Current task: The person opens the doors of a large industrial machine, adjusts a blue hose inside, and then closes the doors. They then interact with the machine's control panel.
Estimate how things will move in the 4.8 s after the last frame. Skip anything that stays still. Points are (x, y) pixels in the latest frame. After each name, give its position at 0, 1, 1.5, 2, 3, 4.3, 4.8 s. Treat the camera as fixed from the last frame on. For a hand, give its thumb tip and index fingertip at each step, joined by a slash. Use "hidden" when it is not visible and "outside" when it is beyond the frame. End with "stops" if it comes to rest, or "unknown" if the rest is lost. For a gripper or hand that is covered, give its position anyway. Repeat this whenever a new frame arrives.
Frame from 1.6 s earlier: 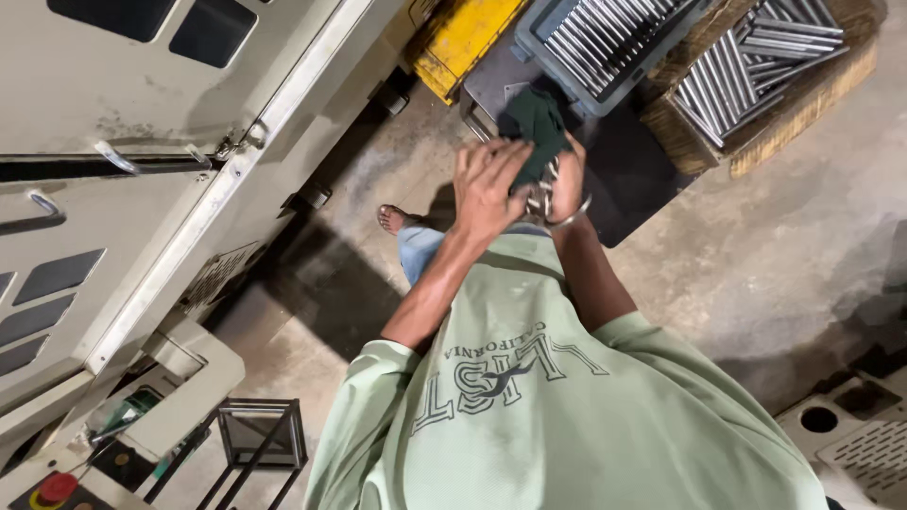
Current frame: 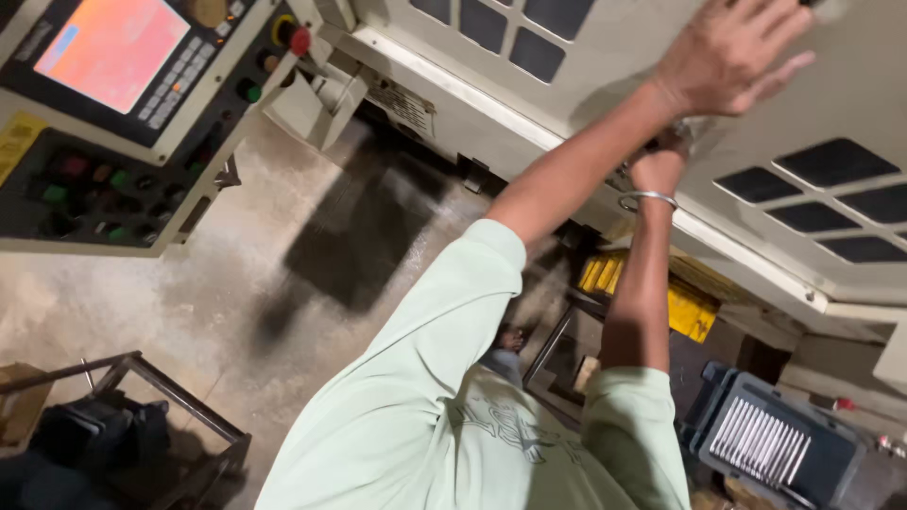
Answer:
right hand: (629, 117)/(648, 113) (645, 112)/(659, 113) (639, 122)/(645, 121) (626, 124)/(632, 123) (622, 129)/(628, 132) stops

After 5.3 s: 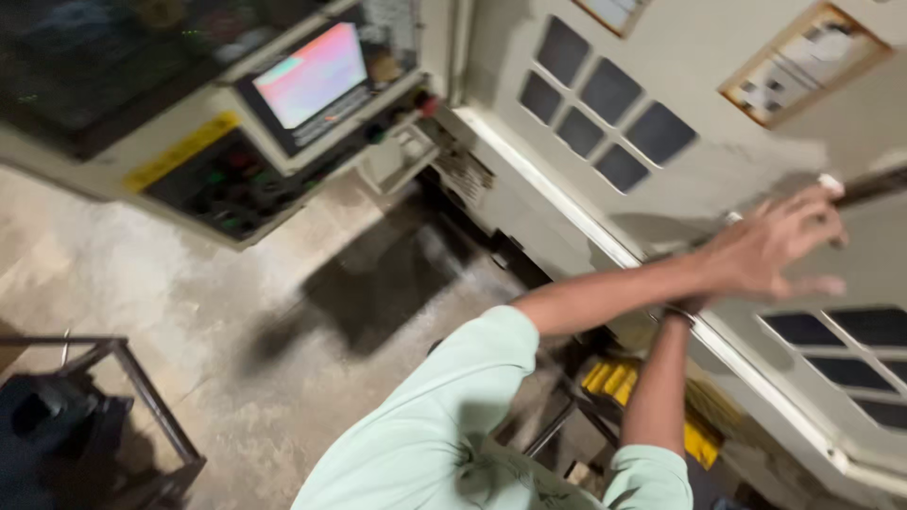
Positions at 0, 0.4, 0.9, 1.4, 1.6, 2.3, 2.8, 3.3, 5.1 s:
left hand: (844, 285)/(839, 234) (498, 218)/(465, 177) (323, 172)/(250, 147) (276, 161)/(234, 145) (279, 159)/(233, 143) (292, 158)/(207, 108) (281, 167)/(202, 110) (276, 182)/(276, 178) (287, 146)/(267, 141)
right hand: (695, 252)/(706, 257) (701, 244)/(712, 245) (608, 240)/(644, 248) (432, 290)/(441, 264) (457, 290)/(463, 276) (503, 295)/(506, 294) (309, 162)/(282, 122) (286, 170)/(234, 110) (300, 142)/(278, 106)

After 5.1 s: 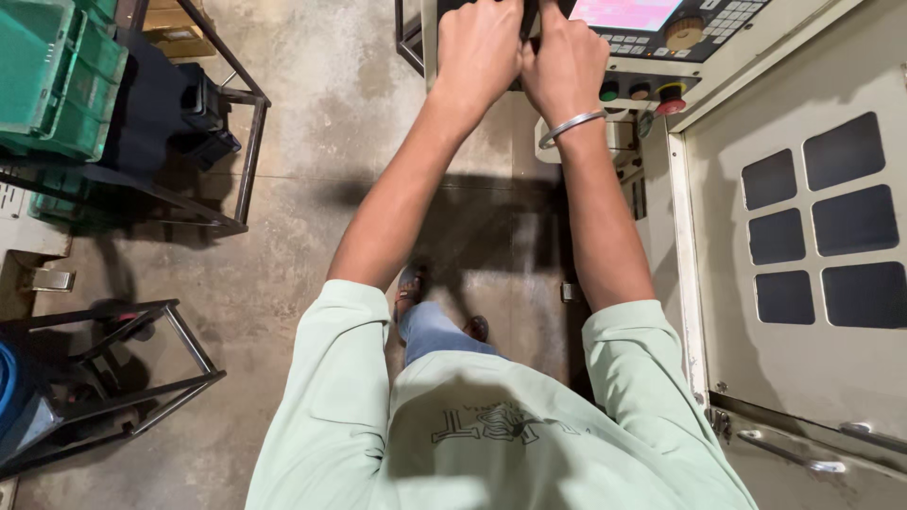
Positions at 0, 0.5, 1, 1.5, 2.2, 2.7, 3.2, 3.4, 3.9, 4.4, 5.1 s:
right hand: (528, 39)/outside (532, 54)/(545, 26) (515, 255)/(511, 245) (553, 386)/(550, 389) (545, 351)/(542, 352) (508, 273)/(509, 270) (496, 191)/(505, 178) (497, 187)/(501, 172) (497, 196)/(511, 169) (510, 172)/(517, 151) (527, 135)/(517, 133)

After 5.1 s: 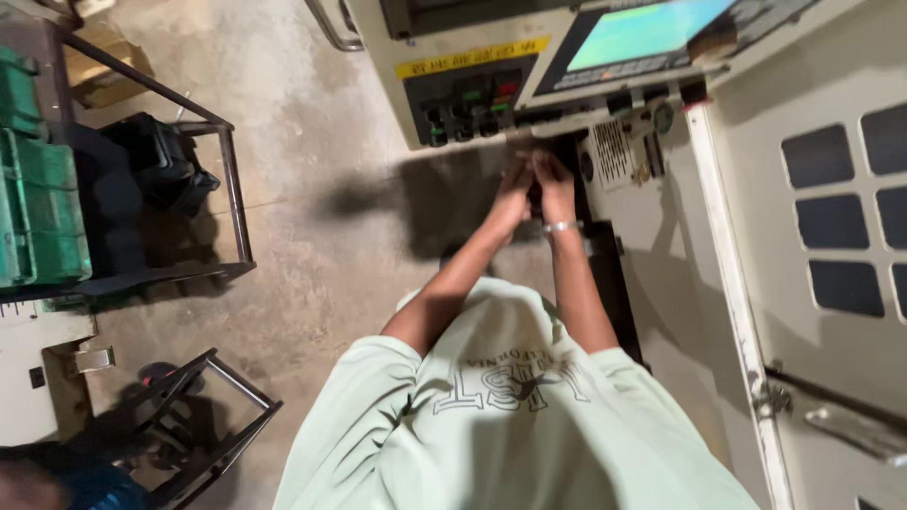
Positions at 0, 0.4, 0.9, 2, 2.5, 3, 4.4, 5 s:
left hand: (532, 165)/(541, 156) (522, 151)/(527, 142) (521, 149)/(533, 150) (597, 280)/(591, 267) (659, 369)/(651, 348) (681, 493)/(714, 500) (739, 370)/(753, 445) (721, 363)/(751, 426)
right hand: (538, 157)/(526, 154) (534, 135)/(516, 142) (527, 120)/(524, 142) (598, 258)/(572, 243) (684, 365)/(652, 330) (703, 500)/(703, 443) (736, 400)/(723, 353) (728, 394)/(730, 352)

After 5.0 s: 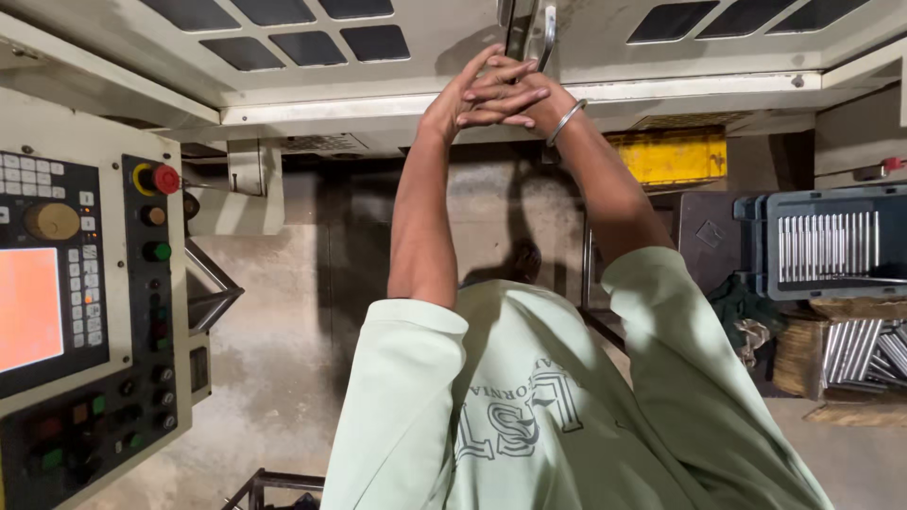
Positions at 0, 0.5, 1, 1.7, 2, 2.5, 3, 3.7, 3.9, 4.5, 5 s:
left hand: (467, 115)/(532, 101) (479, 118)/(544, 124) (498, 110)/(564, 150) (512, 25)/outside (547, 61)/(577, 55) outside outside (555, 6)/outside (554, 13)/outside (552, 21)/outside (552, 28)/outside
right hand: (502, 113)/(448, 111) (509, 119)/(457, 106) (482, 134)/(451, 120) (520, 5)/(495, 10) outside outside outside (507, 2)/(494, 8) (506, 2)/outside outside outside

